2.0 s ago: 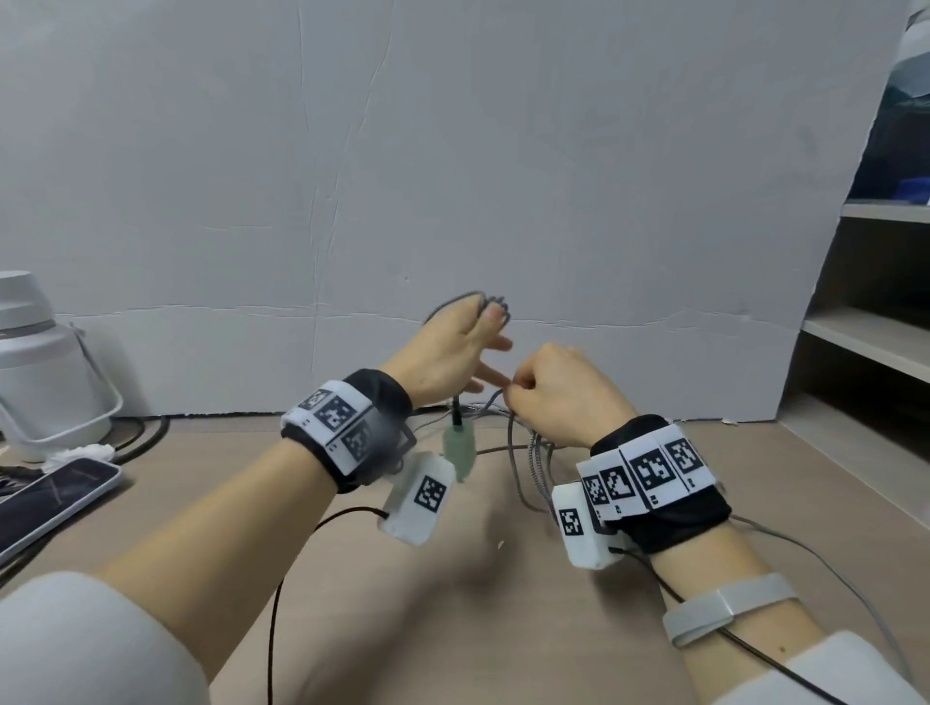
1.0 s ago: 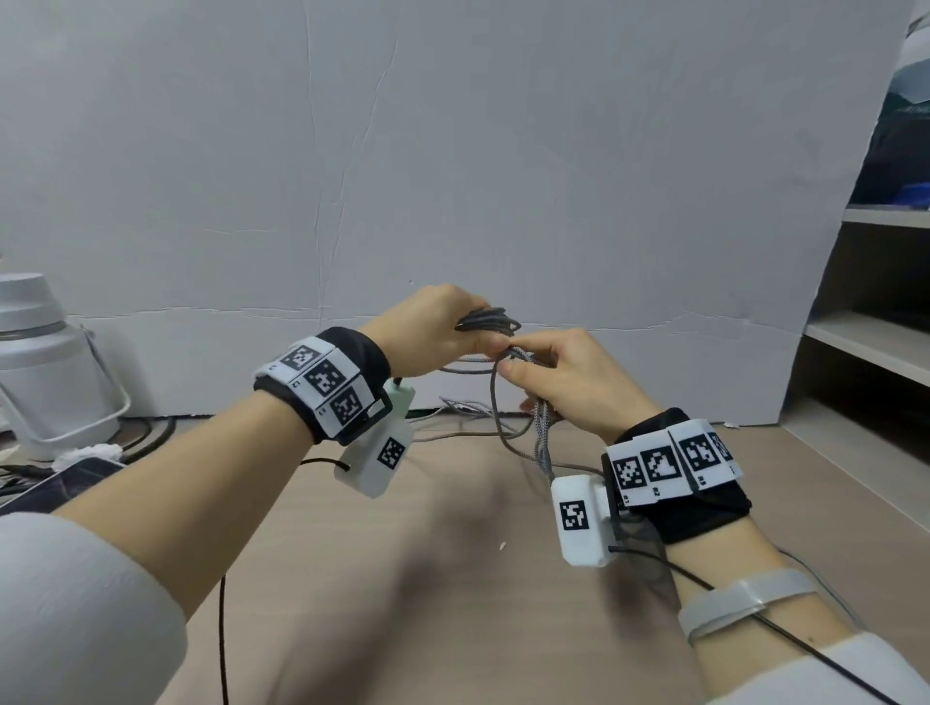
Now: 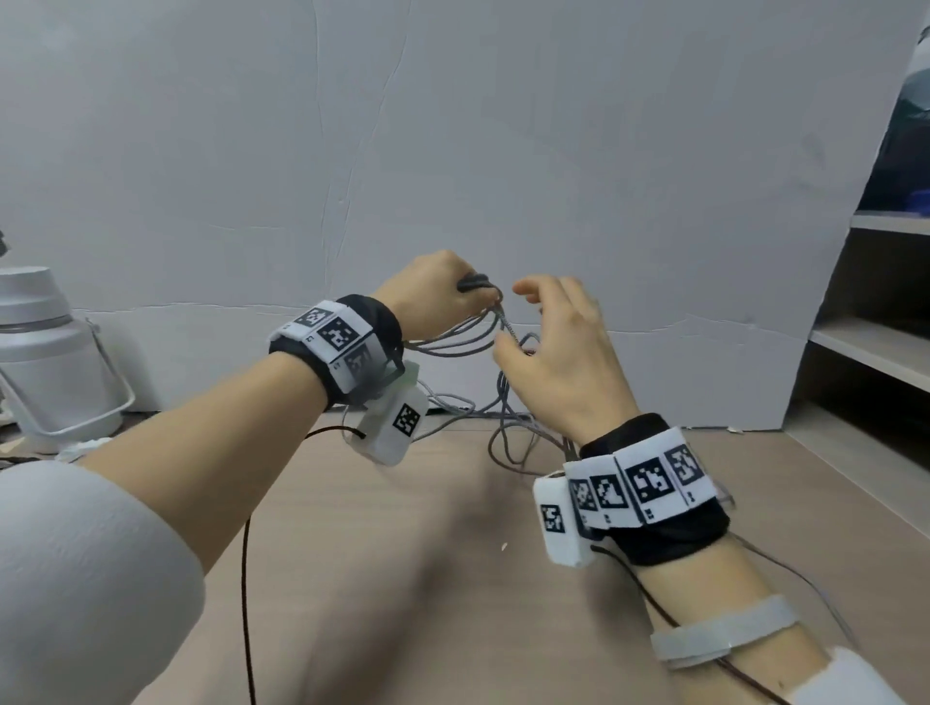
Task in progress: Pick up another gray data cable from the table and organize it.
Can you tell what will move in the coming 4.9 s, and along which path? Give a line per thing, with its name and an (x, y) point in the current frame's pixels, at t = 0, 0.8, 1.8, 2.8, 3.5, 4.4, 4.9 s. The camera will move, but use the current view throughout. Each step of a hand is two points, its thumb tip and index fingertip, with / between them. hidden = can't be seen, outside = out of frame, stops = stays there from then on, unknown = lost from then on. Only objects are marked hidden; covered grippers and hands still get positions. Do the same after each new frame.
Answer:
gray braided cable with green charger: (465, 334) (458, 379) (450, 358) (442, 278) (334, 245) (397, 251) (349, 273)
left hand: (491, 291)/(453, 310) (488, 343)/(463, 365) (480, 311)/(453, 335) (443, 219)/(435, 249) (298, 200)/(302, 227) (374, 186)/(378, 216) unknown
right hand: (510, 329)/(510, 298) (575, 294)/(578, 264) (603, 263)/(585, 280) (475, 379)/(500, 409) (601, 357)/(587, 360) (532, 347)/(538, 327) (550, 343)/(551, 357)

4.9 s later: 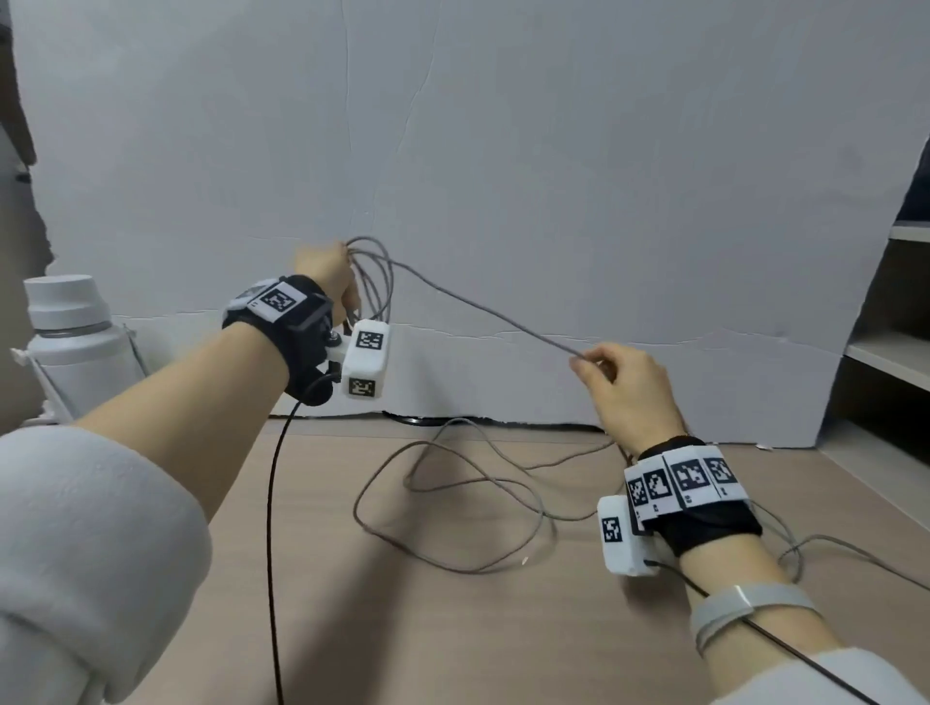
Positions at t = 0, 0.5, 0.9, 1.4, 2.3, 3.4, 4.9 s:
gray braided cable with green charger: (375, 283) (465, 320) (541, 354) (481, 339) (426, 313) (485, 320) (554, 326)
right hand: (574, 355)/(575, 369) (536, 397)/(564, 419) (527, 362)/(534, 399) (546, 399)/(553, 403) (583, 357)/(575, 376) (572, 371)/(571, 389) (591, 332)/(577, 341)

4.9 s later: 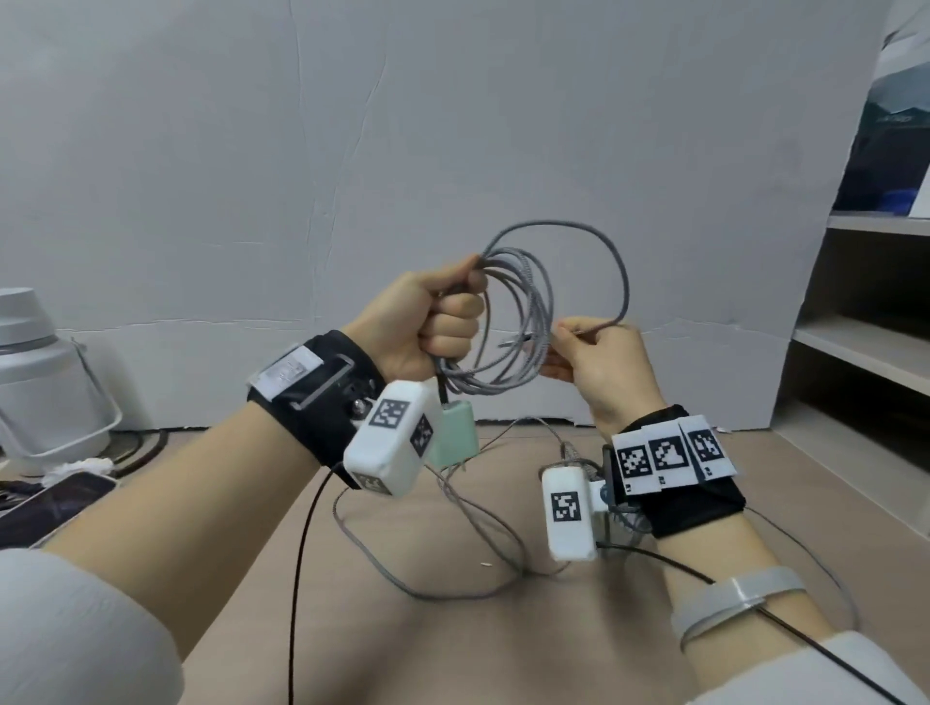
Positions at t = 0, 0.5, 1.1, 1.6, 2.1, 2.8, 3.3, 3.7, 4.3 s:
gray braided cable with green charger: (511, 323) (555, 339) (521, 352) (458, 293) (507, 316) (501, 297) (516, 248) (546, 263) (912, 365)
left hand: (480, 264)/(470, 283) (528, 283)/(523, 304) (518, 293)/(510, 321) (428, 232)/(426, 255) (474, 259)/(471, 282) (474, 234)/(470, 260) (456, 192)/(470, 211) (474, 201)/(489, 229) (780, 262)/(817, 324)
right hand: (550, 326)/(536, 336) (545, 330)/(522, 329) (524, 333)/(518, 325) (573, 372)/(575, 400) (535, 354)/(503, 332) (521, 334)/(520, 371) (539, 310)/(512, 324) (558, 327)/(529, 321) (905, 404)/(896, 407)

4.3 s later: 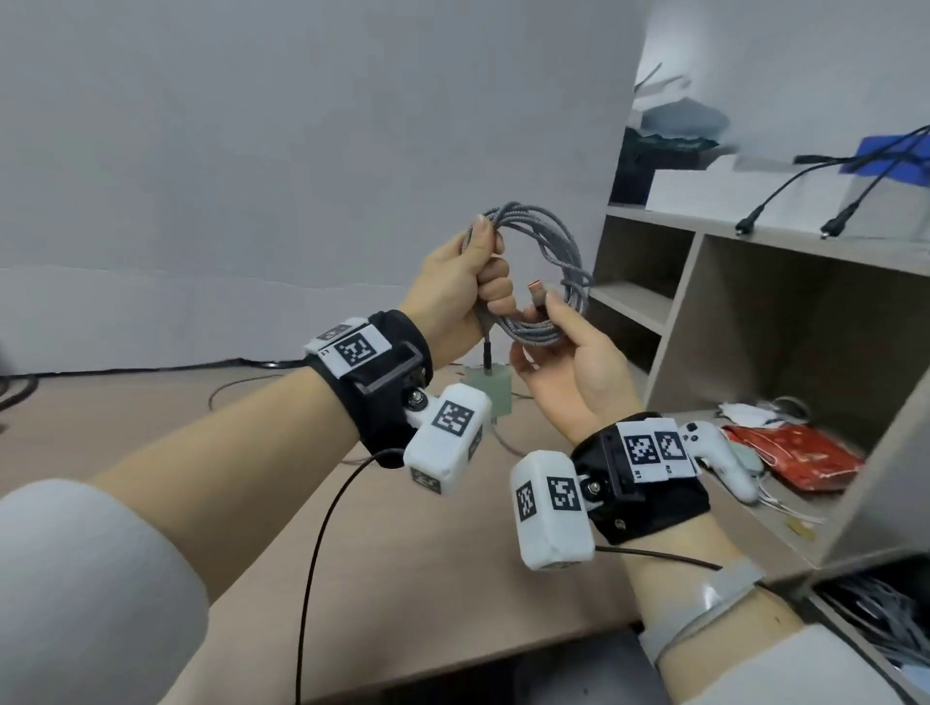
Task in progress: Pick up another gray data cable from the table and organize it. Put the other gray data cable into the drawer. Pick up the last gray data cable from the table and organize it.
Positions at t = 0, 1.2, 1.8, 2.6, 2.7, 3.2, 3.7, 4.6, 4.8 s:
gray braided cable with green charger: (538, 276) (926, 543) outside outside outside hidden hidden hidden hidden
gray braided cable with blue charger: (254, 384) (254, 384) (254, 384) (254, 384) (254, 384) (254, 384) (254, 384) (432, 410) (434, 416)
left hand: (483, 221)/(492, 253) (875, 467)/(873, 487) outside (871, 635)/(868, 670) (870, 636)/(868, 670) (884, 549)/(890, 582) (526, 339)/(519, 351) (414, 429)/(412, 433) (394, 447)/(387, 447)
right hand: (542, 299)/(530, 298) outside outside outside outside outside (618, 398)/(604, 405) (473, 423)/(474, 409) (481, 398)/(477, 390)

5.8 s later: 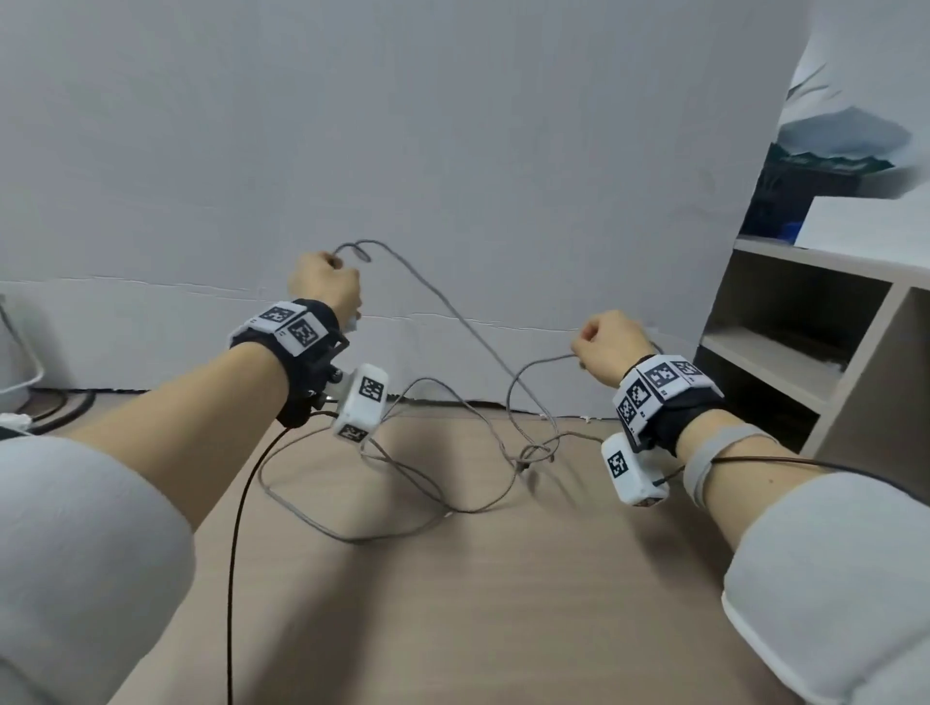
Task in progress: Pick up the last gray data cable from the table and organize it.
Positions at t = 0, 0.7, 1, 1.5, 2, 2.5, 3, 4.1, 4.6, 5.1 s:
gray braided cable with blue charger: (487, 436) (466, 417) (460, 422) (436, 454) (423, 484) (404, 495) (399, 513) (389, 522) (406, 518) (392, 512)
left hand: (343, 275)/(353, 272) (415, 197)/(410, 199) (387, 195)/(386, 218) (390, 280)/(395, 308) (436, 312)/(396, 330) (282, 254)/(305, 268) (360, 289)/(376, 303) (319, 274)/(320, 282) (390, 260)/(399, 289) (404, 265)/(402, 301)
right hand: (579, 343)/(581, 354) (465, 363)/(505, 322) (499, 286)/(489, 308) (510, 286)/(503, 289) (450, 281)/(454, 307) (446, 340)/(450, 367) (399, 360)/(412, 387) (452, 315)/(451, 342) (430, 353)/(412, 358) (406, 329)/(405, 352)

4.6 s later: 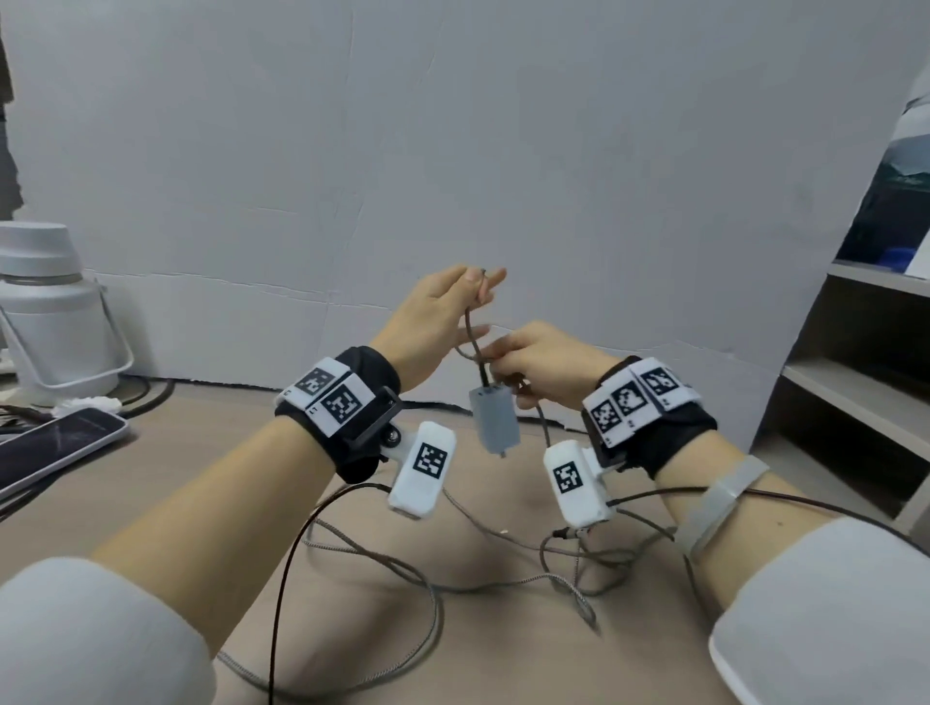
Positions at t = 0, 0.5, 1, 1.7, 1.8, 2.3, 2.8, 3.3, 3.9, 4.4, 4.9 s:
gray braided cable with blue charger: (480, 538) (470, 532) (471, 535) (473, 488) (477, 484) (484, 505) (473, 511) (494, 510) (506, 503) (501, 502) (497, 507)
left hand: (476, 273)/(484, 302) (493, 279)/(488, 315) (468, 308)/(466, 337) (388, 259)/(382, 302) (379, 262)/(381, 300) (443, 262)/(449, 291) (391, 255)/(401, 279) (483, 274)/(485, 313) (490, 313)/(509, 346) (460, 298)/(473, 327) (486, 314)/(494, 352)
right hand: (504, 368)/(483, 371) (484, 342)/(481, 365) (491, 371)/(490, 340) (550, 352)/(558, 383) (567, 337)/(565, 365) (495, 373)/(482, 345) (526, 328)/(523, 354) (545, 339)/(554, 354) (493, 383)/(491, 362) (472, 382)/(511, 428) (492, 384)/(508, 400)

